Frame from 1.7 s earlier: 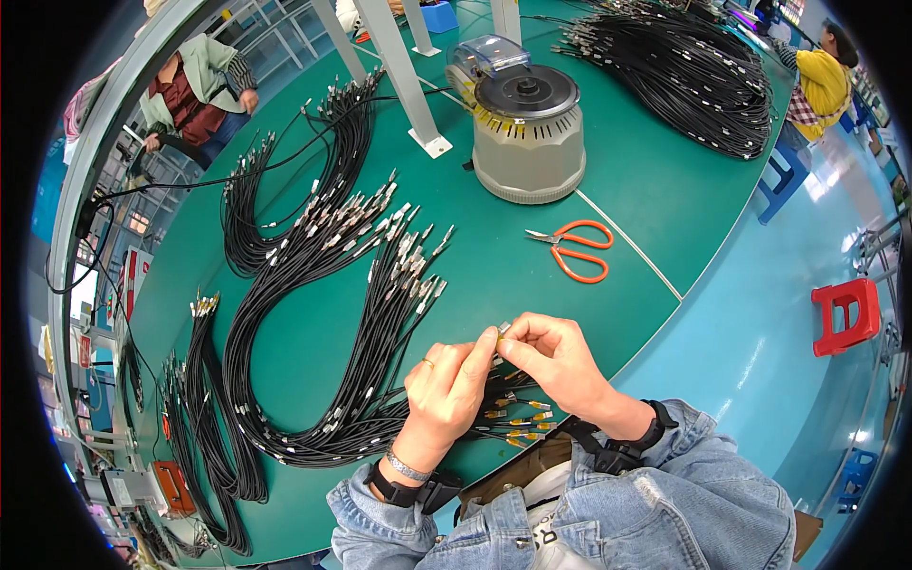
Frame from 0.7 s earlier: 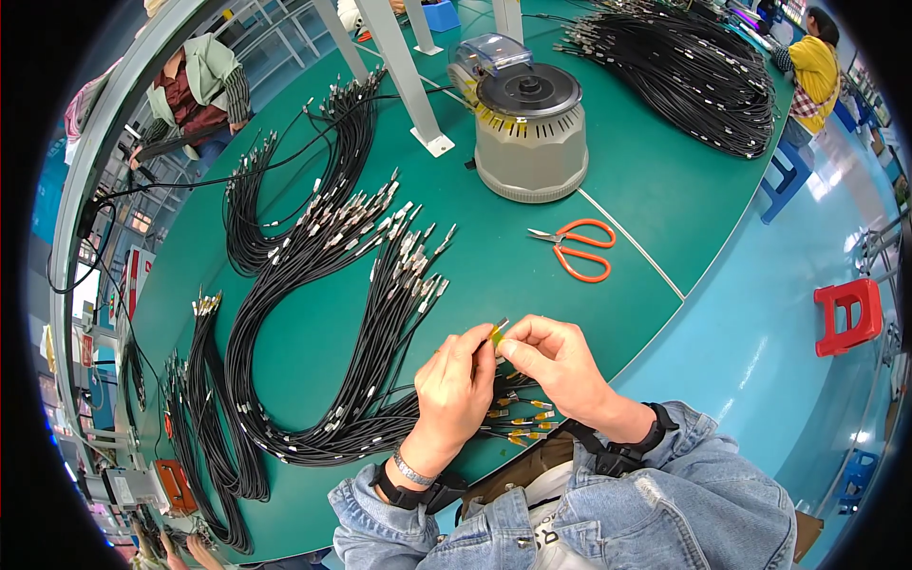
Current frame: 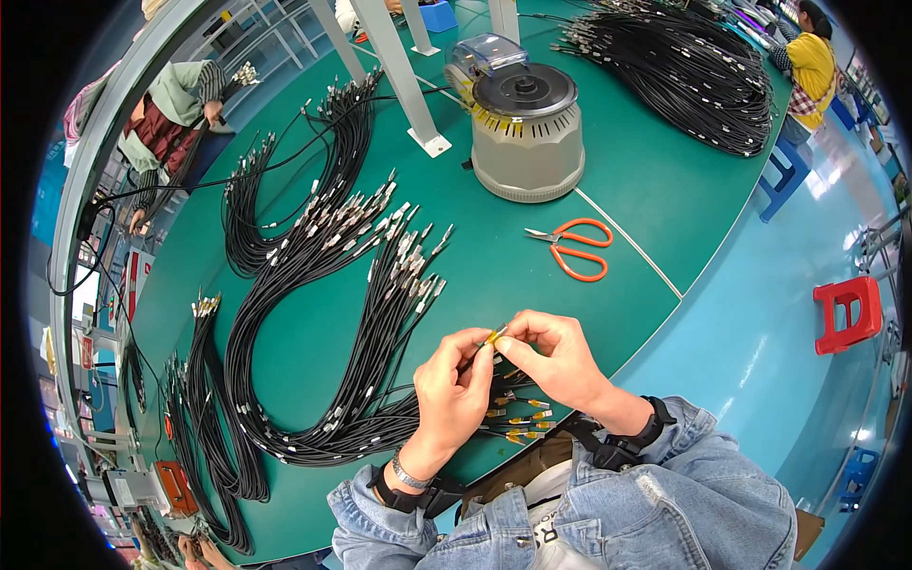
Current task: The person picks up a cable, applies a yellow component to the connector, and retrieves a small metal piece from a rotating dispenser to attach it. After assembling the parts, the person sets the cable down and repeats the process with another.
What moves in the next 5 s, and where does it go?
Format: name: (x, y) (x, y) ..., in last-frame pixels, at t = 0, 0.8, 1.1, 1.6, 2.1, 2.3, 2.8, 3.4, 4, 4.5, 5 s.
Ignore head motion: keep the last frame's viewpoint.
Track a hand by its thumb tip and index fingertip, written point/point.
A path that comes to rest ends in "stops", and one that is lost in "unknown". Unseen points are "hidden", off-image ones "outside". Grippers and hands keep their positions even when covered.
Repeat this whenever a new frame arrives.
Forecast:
black cable with metal connector: (499, 332) (497, 329) (496, 323) (499, 325) (482, 318) (487, 328) (496, 337) (506, 333) (510, 326) (524, 328) (524, 328)
yellow tape piece: (493, 338) (490, 336) (489, 332) (492, 332) (478, 325) (486, 331) (496, 334) (507, 339) (511, 334) stops
left hand: (487, 347)/(483, 336) (482, 345)/(484, 338) (480, 345)/(480, 344) (476, 344)/(478, 348) (462, 335)/(476, 356) (471, 338)/(484, 359) (495, 342)/(496, 351) (494, 343)/(494, 328) (496, 339)/(495, 331) (416, 328)/(408, 324) (427, 329)/(421, 325)
right hand: (501, 343)/(500, 347) (498, 340)/(491, 344) (498, 339)/(490, 341) (499, 338)/(494, 340) (501, 328)/(495, 335) (501, 318)/(492, 324) (501, 334)/(496, 339) (510, 320)/(507, 335) (513, 314)/(513, 326) (547, 214)/(541, 218) (523, 125)/(524, 141)

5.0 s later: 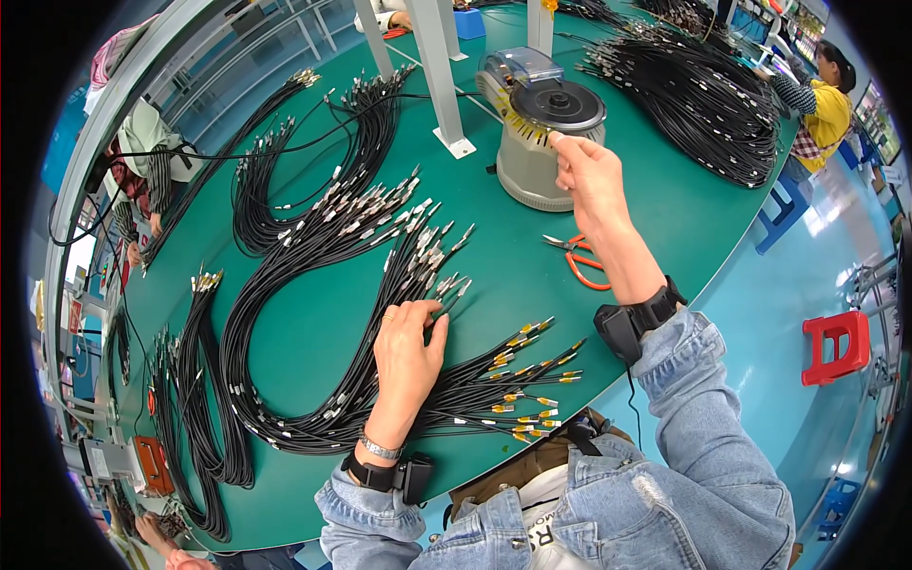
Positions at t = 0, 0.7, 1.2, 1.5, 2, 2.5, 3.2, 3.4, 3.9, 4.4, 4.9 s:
black cable with metal connector: (453, 291) (445, 290) (488, 321) (498, 335) (497, 336) (500, 339) (491, 335) (494, 336) stops
yellow tape piece: (546, 137) (547, 183) (504, 330) (493, 342) stops
left hand: (440, 322)/(435, 317) (424, 310)/(420, 299) (475, 334)/(473, 326) (480, 349)/(481, 344) (479, 353)/(484, 335) (481, 355)/(487, 339) (476, 351)/(478, 331) (476, 354)/(476, 332) (478, 354)/(489, 337) stops
right hand: (555, 136)/(554, 150) (560, 185)/(556, 194) (512, 342)/(512, 343) (502, 348)/(504, 354) (501, 356)/(501, 359) (501, 356)/(500, 358) (505, 364)/(504, 366) (504, 362)/(502, 364) stops

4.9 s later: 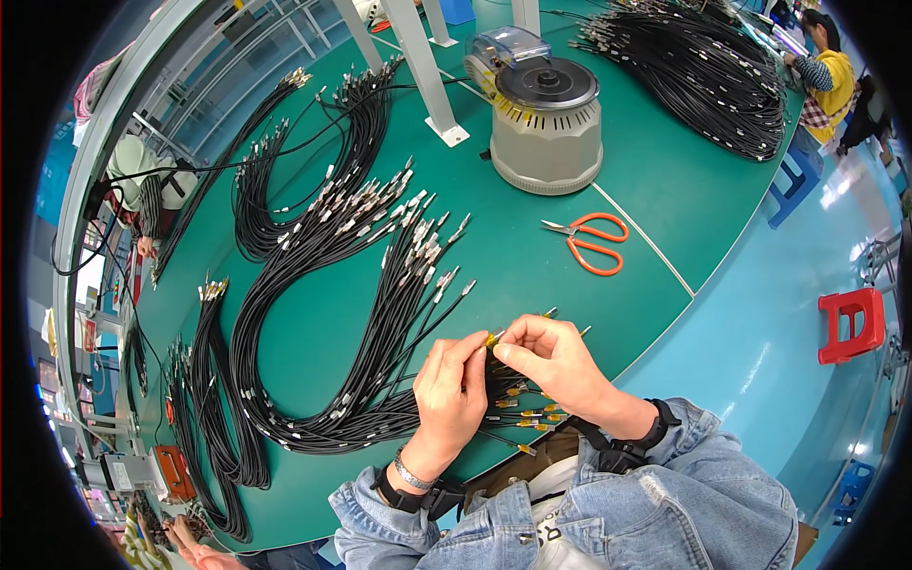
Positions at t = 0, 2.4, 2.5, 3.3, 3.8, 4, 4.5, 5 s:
black cable with metal connector: (497, 336) (499, 338) (499, 338) (491, 341) (489, 340) (489, 342) (488, 338) (476, 332)
yellow tape piece: (492, 342) (495, 346) (495, 346) (487, 347) (483, 346) (484, 347) (482, 344) (471, 339)
left hand: (481, 349)/(481, 336) (486, 354)/(483, 353) (486, 354)/(483, 354) (469, 354)/(479, 340) (477, 354)/(468, 346) (479, 353)/(473, 348) (477, 351)/(475, 354) (462, 343)/(472, 356)

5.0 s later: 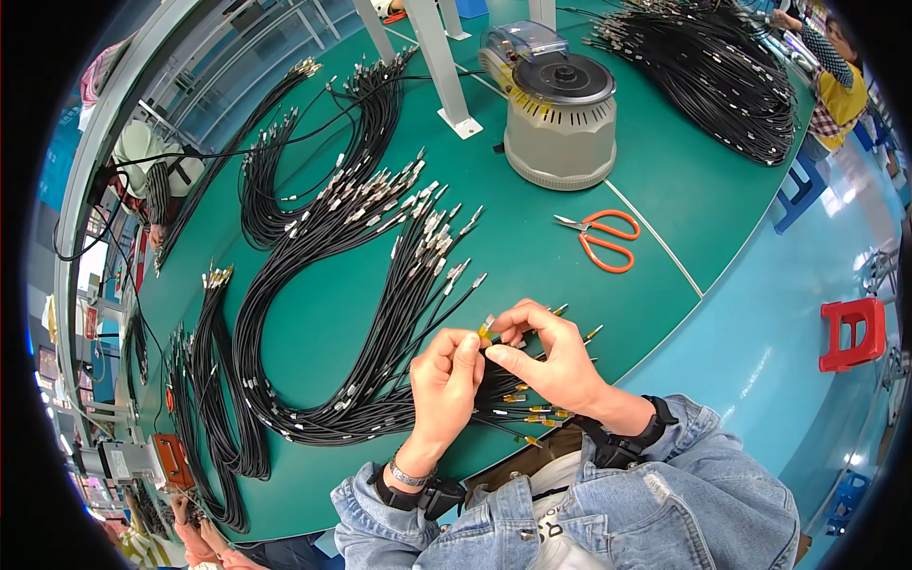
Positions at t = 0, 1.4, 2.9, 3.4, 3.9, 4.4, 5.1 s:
black cable with metal connector: (487, 325) (491, 328) (536, 318) (536, 318) (536, 318) (536, 318) hidden
black cable with metal connector: (479, 281) (479, 281) (479, 281) (479, 281) (479, 281) (479, 291) (495, 304)
yellow tape piece: (483, 332) (488, 331) (531, 322) (531, 322) (531, 322) (531, 322) hidden
yellow tape piece: hidden hidden hidden hidden (541, 106) (512, 177) (500, 318)
right hand: (494, 347)/(497, 340) (494, 334)/(492, 338) (568, 292)/(558, 272) (584, 125)/(571, 126) (549, 104)/(556, 117) (522, 180)/(521, 188) (502, 323)/(508, 331)

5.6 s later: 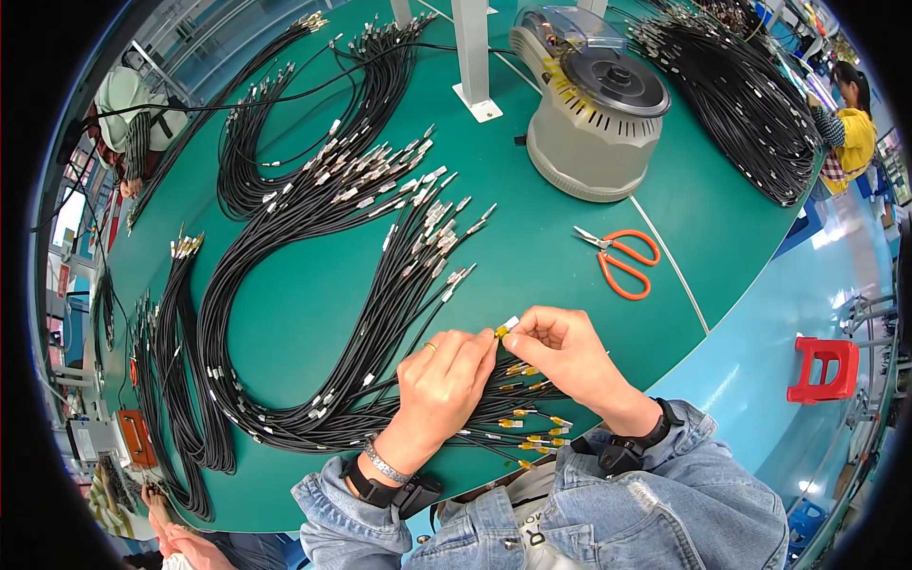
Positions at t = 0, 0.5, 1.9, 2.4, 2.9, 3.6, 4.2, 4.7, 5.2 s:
black cable with metal connector: (509, 325) (510, 326) (498, 323) (498, 325) (497, 329) (483, 331) (498, 335) (551, 344) (551, 344)
black cable with metal connector: hidden hidden hidden hidden hidden (457, 278) (457, 278) (456, 281) (464, 301)
yellow tape piece: (502, 332) hidden (496, 328) (492, 331) (491, 333) (479, 338) (497, 338) (547, 346) (547, 346)
left hand: (482, 346)/(484, 339) (482, 345)/(485, 339) (484, 338)/(485, 325) (484, 338)/(482, 338) (482, 341)/(484, 349) (467, 336)/(480, 368) (495, 347)/(497, 356) (446, 323)/(438, 311) (441, 325)/(432, 320)

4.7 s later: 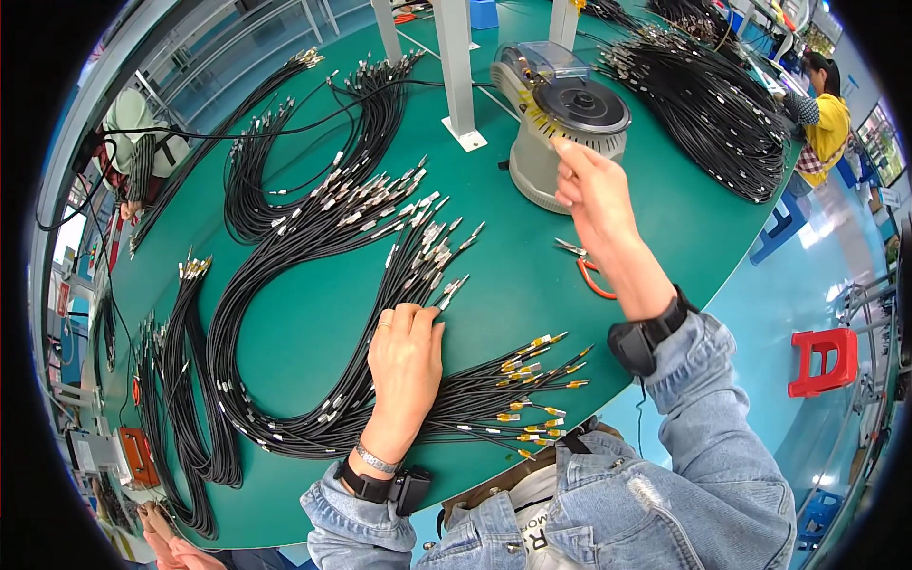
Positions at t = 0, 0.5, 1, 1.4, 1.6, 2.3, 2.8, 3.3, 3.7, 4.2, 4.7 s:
black cable with metal connector: (452, 289) (460, 308) (484, 316) (477, 330) (495, 325) (500, 320) (503, 324) stops
yellow tape piece: (551, 134) (559, 127) (521, 290) (506, 291) (509, 291) (503, 339) stops
left hand: (445, 330)/(437, 318) (440, 333)/(431, 328) (477, 332)/(476, 321) (458, 344)/(456, 336) (486, 335)/(486, 327) (485, 335)/(483, 331) (487, 341)/(485, 327) (490, 343)/(492, 326) (489, 343)/(495, 328) (483, 343)/(498, 324) (484, 345)/(496, 318)
right hand: (561, 145)/(550, 148) (565, 129)/(573, 148) (522, 303)/(522, 306) (502, 315)/(506, 300) (506, 314)/(511, 301) (502, 340)/(506, 348) (506, 339)/(507, 347) (506, 339)/(508, 349) (506, 338)/(508, 348) (509, 345)/(507, 351) (509, 346)/(507, 351)

